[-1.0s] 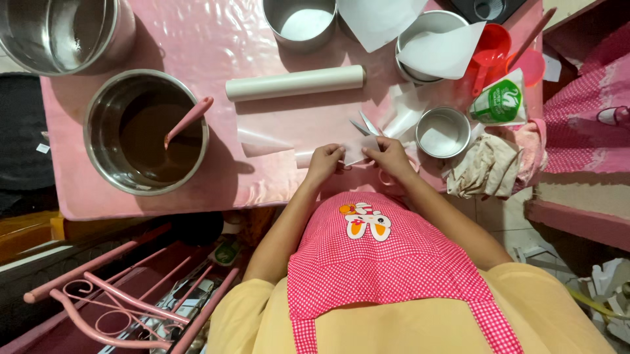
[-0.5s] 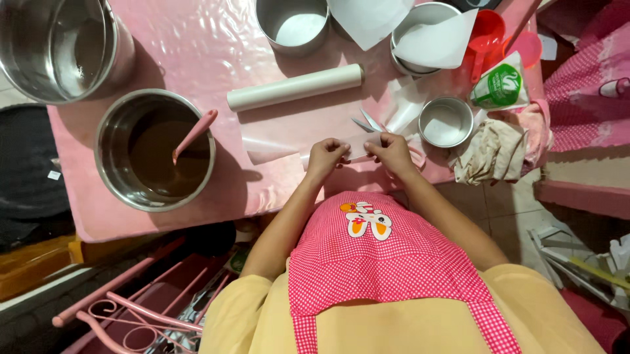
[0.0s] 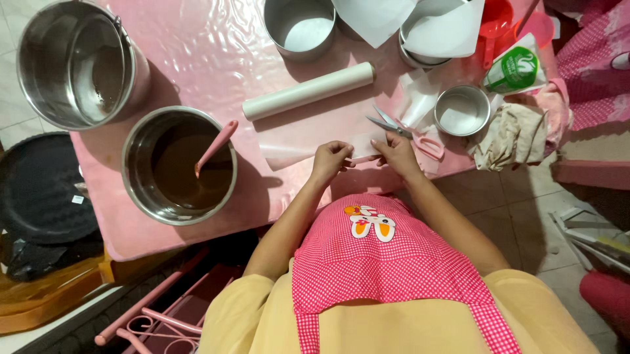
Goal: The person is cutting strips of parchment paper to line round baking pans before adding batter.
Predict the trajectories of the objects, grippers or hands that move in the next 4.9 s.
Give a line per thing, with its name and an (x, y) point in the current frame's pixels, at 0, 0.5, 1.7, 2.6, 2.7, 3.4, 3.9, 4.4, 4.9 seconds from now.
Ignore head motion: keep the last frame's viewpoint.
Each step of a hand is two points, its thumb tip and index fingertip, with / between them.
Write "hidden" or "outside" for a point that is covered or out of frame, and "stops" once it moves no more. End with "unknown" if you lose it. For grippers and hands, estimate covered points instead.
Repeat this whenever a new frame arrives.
pink-handled scissors: (405, 134) (405, 134) (405, 134) (405, 134) (418, 137) (409, 142) (424, 151) (422, 152) (419, 148)
short parchment paper strip: (364, 147) (379, 144) (383, 132) (363, 134) (363, 135) (362, 134) (359, 129) (357, 128) (374, 135)
left hand: (352, 147)/(352, 149) (370, 146)/(366, 146) (368, 139)/(368, 142) (354, 142)/(353, 143) (353, 142)/(352, 144) (355, 142)/(354, 143) (354, 139)/(353, 141) (349, 139)/(349, 141) (365, 141)/(364, 143)
right hand: (371, 141)/(371, 138) (384, 141)/(385, 137) (402, 132)/(403, 130) (415, 166)/(418, 146) (414, 165)/(423, 144) (420, 164)/(410, 150) (426, 155)/(402, 153) (434, 155)/(410, 153) (444, 149)/(409, 150)

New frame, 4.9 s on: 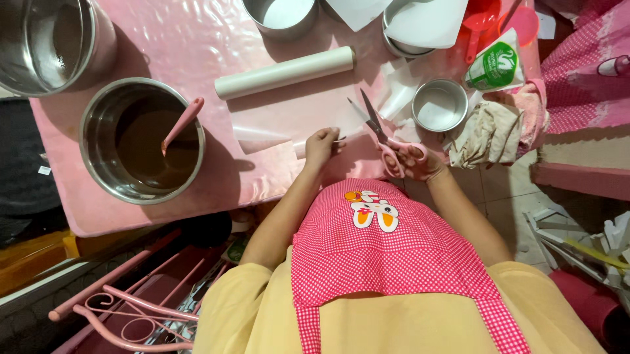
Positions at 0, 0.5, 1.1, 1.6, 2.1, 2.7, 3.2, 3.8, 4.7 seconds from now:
pink-handled scissors: (383, 139) (383, 134) (387, 140) (384, 134) (386, 127) (389, 118) stops
short parchment paper strip: (348, 122) (347, 118) (353, 119) (353, 122) (346, 121) (370, 126) (398, 129) (418, 124) (452, 104)
left hand: (338, 128)/(338, 130) (339, 130)/(339, 133) (340, 130)/(340, 135) (343, 133)/(342, 137) (334, 134)/(335, 137) (353, 135)/(352, 135) (380, 135)/(379, 133) (401, 129)/(401, 128) (392, 122)/(392, 121)
right hand: (410, 141)/(378, 140) (414, 135)/(379, 136) (410, 141)/(386, 147) (412, 133)/(388, 147) (388, 148)/(391, 128) (401, 129)/(396, 122) (414, 135)/(417, 123) (434, 127)/(437, 122) (469, 113)/(471, 108)

